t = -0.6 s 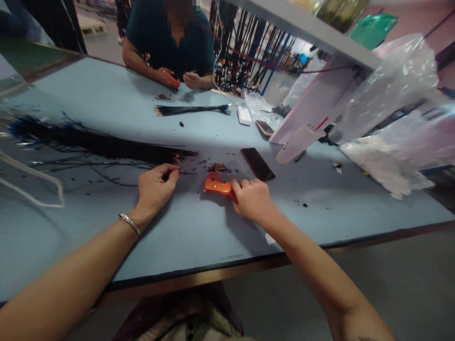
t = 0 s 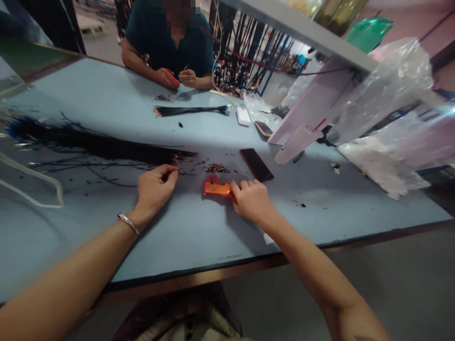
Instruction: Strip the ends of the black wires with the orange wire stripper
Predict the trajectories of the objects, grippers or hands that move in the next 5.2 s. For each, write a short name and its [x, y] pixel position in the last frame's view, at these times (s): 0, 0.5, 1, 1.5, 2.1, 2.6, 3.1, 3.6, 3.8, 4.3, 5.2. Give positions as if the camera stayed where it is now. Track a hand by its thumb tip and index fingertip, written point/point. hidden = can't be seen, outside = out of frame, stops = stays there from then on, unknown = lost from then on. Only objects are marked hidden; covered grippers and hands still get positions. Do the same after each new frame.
orange wire stripper: [225, 191] [223, 184] [218, 188] [215, 190] [213, 192] [212, 194] stops
left hand: [176, 172]/[179, 173] [184, 177]/[188, 177] [186, 177]/[188, 178] [179, 175]/[183, 175] [183, 177]/[184, 177] [185, 178]/[186, 180] [187, 180]/[188, 183] stops
right hand: [233, 202]/[230, 189] [227, 205]/[220, 192] [219, 211]/[205, 196] [218, 213]/[202, 200] [217, 214]/[203, 202] [214, 218]/[202, 206] [211, 219]/[202, 209] [210, 218]/[204, 210] stops

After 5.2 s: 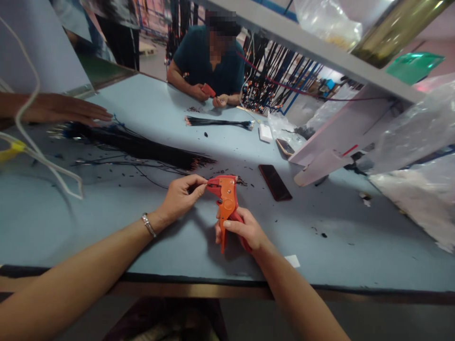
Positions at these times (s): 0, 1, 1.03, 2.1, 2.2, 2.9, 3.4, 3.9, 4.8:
right hand: [223, 223]/[220, 217] [223, 227]/[217, 219] [224, 227]/[216, 219] [236, 219]/[222, 208] [233, 221]/[219, 211] [226, 228]/[217, 216] [224, 226]/[220, 219] [225, 225]/[220, 219] [221, 228]/[220, 221]

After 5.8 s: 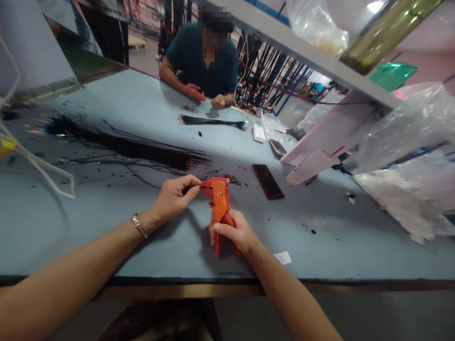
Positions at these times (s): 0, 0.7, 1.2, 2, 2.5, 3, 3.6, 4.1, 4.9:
orange wire stripper: [220, 207] [221, 208] [223, 204] [228, 200] [227, 200] [218, 205] [209, 207] [222, 201] [221, 200]
single black wire: [138, 177] [139, 175] [143, 174] [139, 175] [141, 179] [147, 179] [150, 178] [149, 179] [146, 181]
left hand: [200, 188]/[201, 190] [200, 187]/[200, 191] [202, 186]/[199, 190] [197, 183]/[195, 188] [203, 190]/[197, 197] [210, 193]/[206, 198] [209, 201]/[207, 200] [211, 195]/[205, 202] [209, 200]/[206, 206]
right hand: [213, 227]/[215, 224] [211, 225]/[213, 227] [211, 221]/[216, 224] [222, 216]/[217, 209] [220, 216]/[217, 207] [215, 223]/[215, 207] [217, 219]/[218, 199] [216, 219]/[213, 211] [212, 215]/[213, 215]

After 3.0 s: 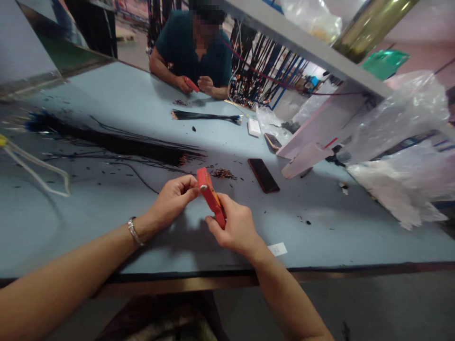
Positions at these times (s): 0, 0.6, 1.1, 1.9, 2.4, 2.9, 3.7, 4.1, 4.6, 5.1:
orange wire stripper: [213, 200] [204, 202] [217, 195] [216, 194] [214, 195] [212, 193] [236, 189] [226, 201] [237, 197] [247, 189]
left hand: [204, 188]/[200, 193] [204, 197]/[201, 195] [205, 190]/[199, 197] [203, 195]/[201, 201] [201, 196]/[201, 201] [201, 191]/[200, 195] [192, 179]/[193, 180] [189, 177]/[190, 179] stops
right hand: [210, 217]/[210, 202] [213, 213]/[213, 194] [211, 214]/[208, 206] [207, 210]/[208, 210] [207, 210]/[210, 210] [203, 203]/[209, 207] [238, 194]/[225, 195] [229, 213]/[220, 214] [239, 206]/[227, 207] [249, 193]/[239, 191]

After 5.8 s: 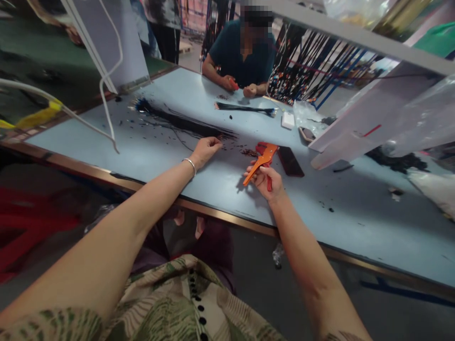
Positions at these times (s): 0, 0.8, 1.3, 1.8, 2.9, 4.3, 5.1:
orange wire stripper: [263, 161] [261, 162] [260, 160] [251, 162] [251, 165] [251, 162] [251, 160]
single black wire: [180, 141] [180, 140] [180, 138] [183, 131] [183, 139] [186, 141] [184, 129]
left hand: [222, 146]/[221, 148] [223, 148]/[223, 150] [222, 148]/[221, 151] [222, 148]/[222, 152] [224, 153]/[229, 154] [224, 154]/[230, 155] [220, 145]/[223, 149]
right hand: [259, 168]/[254, 164] [259, 168]/[253, 164] [257, 168]/[252, 163] [250, 175]/[242, 170] [251, 176]/[242, 171] [252, 173]/[240, 169] [255, 169]/[240, 164]

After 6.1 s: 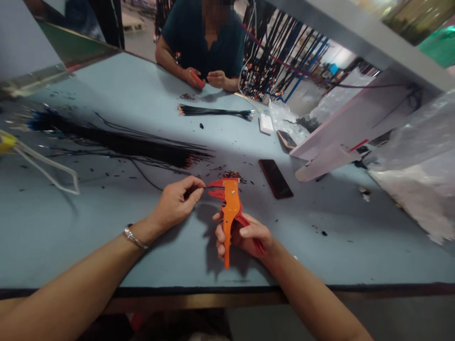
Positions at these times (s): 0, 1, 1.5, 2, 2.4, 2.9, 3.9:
right hand: [241, 232]/[218, 219] [232, 241]/[219, 229] [231, 244]/[220, 231] [231, 243]/[222, 234] [233, 240]/[222, 231] [231, 240]/[223, 231] [220, 238]/[222, 235]

